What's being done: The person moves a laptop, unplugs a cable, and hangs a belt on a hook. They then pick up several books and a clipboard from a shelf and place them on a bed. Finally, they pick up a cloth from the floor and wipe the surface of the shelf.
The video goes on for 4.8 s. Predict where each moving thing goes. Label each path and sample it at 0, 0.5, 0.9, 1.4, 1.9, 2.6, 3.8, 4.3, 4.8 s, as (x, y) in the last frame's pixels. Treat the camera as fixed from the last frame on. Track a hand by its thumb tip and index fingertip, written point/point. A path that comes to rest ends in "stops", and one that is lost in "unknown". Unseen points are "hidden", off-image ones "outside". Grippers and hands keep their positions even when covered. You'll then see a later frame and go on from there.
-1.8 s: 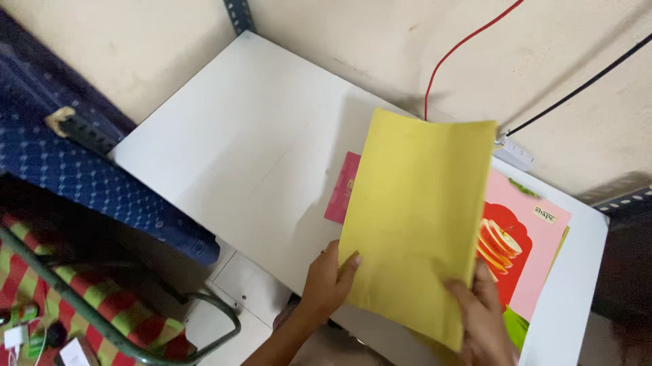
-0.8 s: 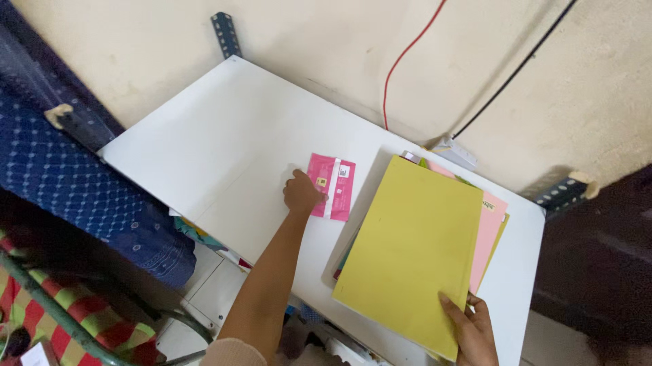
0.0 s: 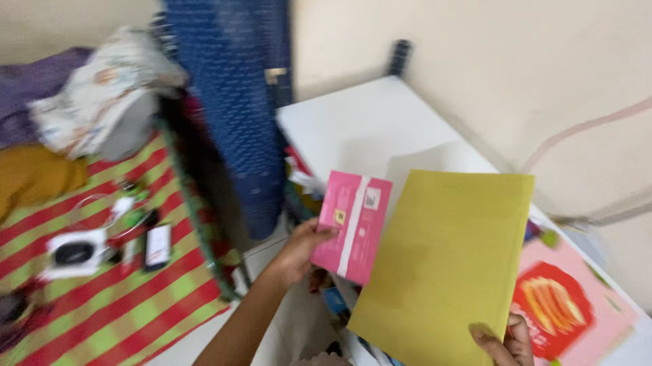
yellow book labelled Mental Health Nursing Drug Book: (448, 266) (209, 283) outside outside outside outside outside stops
small pink packet: (352, 226) outside outside hidden hidden outside outside outside outside
left hand: (335, 230)/(339, 224) outside/(96, 359) outside outside outside outside outside outside outside
right hand: (481, 335)/(491, 320) (259, 310)/(261, 291) outside outside outside/(5, 287) outside outside outside outside

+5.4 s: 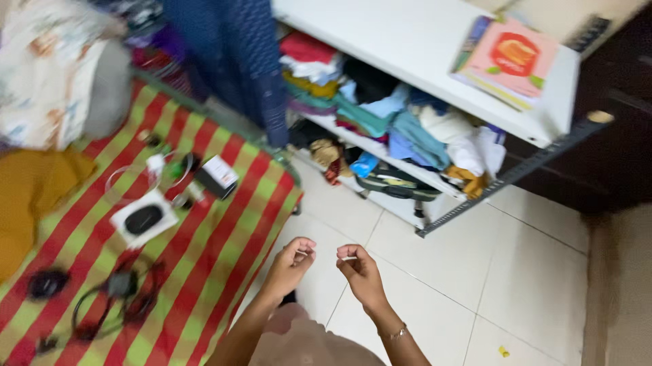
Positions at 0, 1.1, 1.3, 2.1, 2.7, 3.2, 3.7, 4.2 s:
pink apple-cover notebook: (512, 57) (512, 57) (512, 57) (518, 47) (469, 66) (386, 133) (291, 232) (206, 277)
left hand: (314, 254)/(314, 247) (480, 93)/(482, 82) (491, 75)/(489, 61) (480, 82)/(460, 65) (457, 98)/(442, 96) (389, 183)/(367, 175) (314, 299)/(294, 293) (237, 334)/(224, 339)
right hand: (338, 262)/(338, 254) (502, 117)/(505, 107) (521, 102)/(527, 84) (510, 95)/(530, 77) (500, 115)/(507, 101) (424, 169)/(412, 154) (343, 224)/(323, 211) (255, 244)/(232, 240)

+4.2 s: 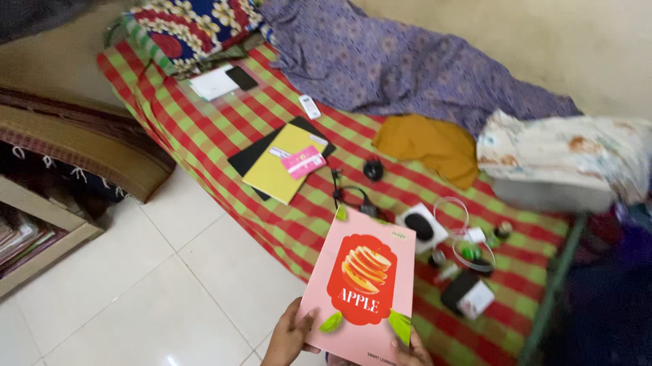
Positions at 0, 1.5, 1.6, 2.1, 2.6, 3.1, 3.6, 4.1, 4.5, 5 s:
pink apple-cover notebook: (363, 285) (290, 157) (289, 157) (283, 155) stops
left hand: (313, 312)/(311, 299) (262, 179)/(258, 173) (260, 182)/(258, 172) (274, 171)/(278, 168) (295, 179)/(302, 180) (321, 215)/(329, 217) (368, 318)/(378, 323) outside outside outside
right hand: (389, 334)/(394, 309) (300, 192)/(307, 190) (298, 195)/(304, 193) (290, 190)/(296, 189) (297, 197)/(306, 197) (310, 237)/(320, 241) outside outside outside outside

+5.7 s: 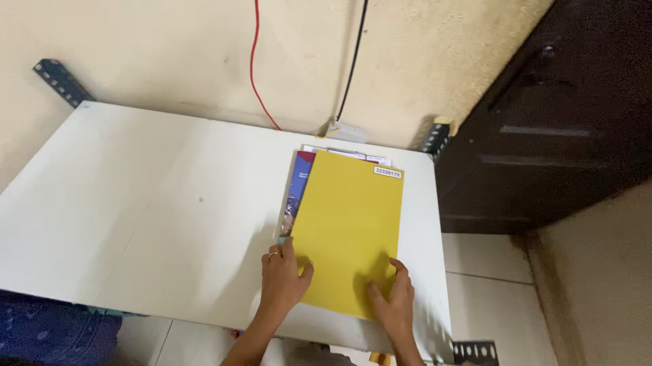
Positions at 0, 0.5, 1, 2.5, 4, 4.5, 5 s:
yellow book with small number sticker: (346, 232) (348, 243) (266, 290) hidden hidden hidden hidden
left hand: (308, 264)/(289, 241) (305, 272)/(290, 267) outside unknown
right hand: (371, 283)/(394, 262) (379, 285)/(405, 262) (320, 335)/(324, 300) outside outside outside outside

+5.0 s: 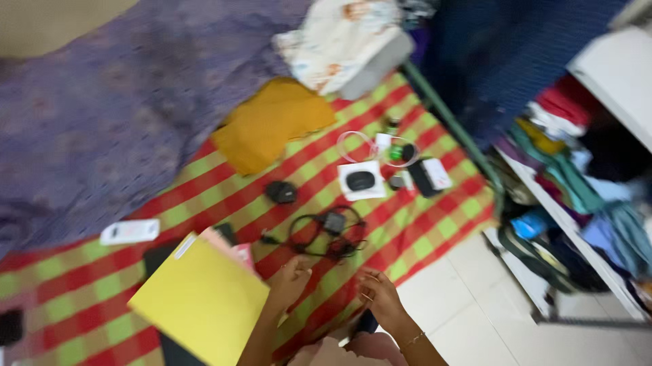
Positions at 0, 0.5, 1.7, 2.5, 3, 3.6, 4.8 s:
left hand: (309, 270)/(306, 264) (431, 255)/(430, 245) outside outside outside outside (651, 273)/(618, 265)
right hand: (364, 280)/(363, 271) (492, 288)/(489, 280) outside outside outside outside (630, 231)/(604, 211)

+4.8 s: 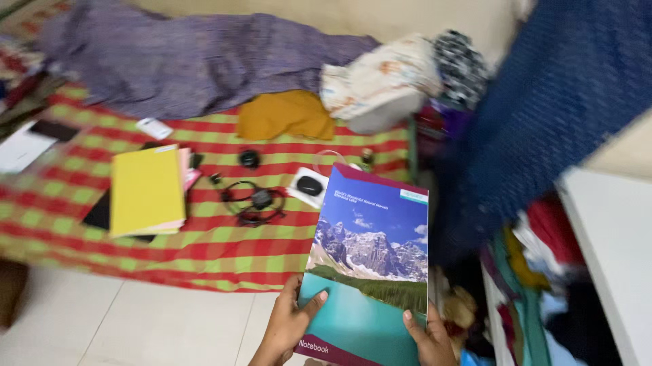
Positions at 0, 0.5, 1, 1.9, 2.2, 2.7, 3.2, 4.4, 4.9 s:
mountain and lake cover notebook: (369, 266) (266, 222) (198, 185) (125, 158) (111, 146) (111, 146) hidden hidden hidden
left hand: (325, 294)/(319, 281) (244, 264)/(236, 255) (196, 231)/(193, 229) (152, 218)/(145, 213) (171, 203)/(173, 200) (223, 205)/(230, 201) (295, 265)/(306, 263) outside outside
right hand: (407, 313)/(412, 293) (321, 243)/(317, 231) (261, 203)/(259, 198) (192, 202)/(197, 202) (183, 199)/(189, 199) (205, 214)/(215, 211) (278, 304)/(290, 302) outside outside

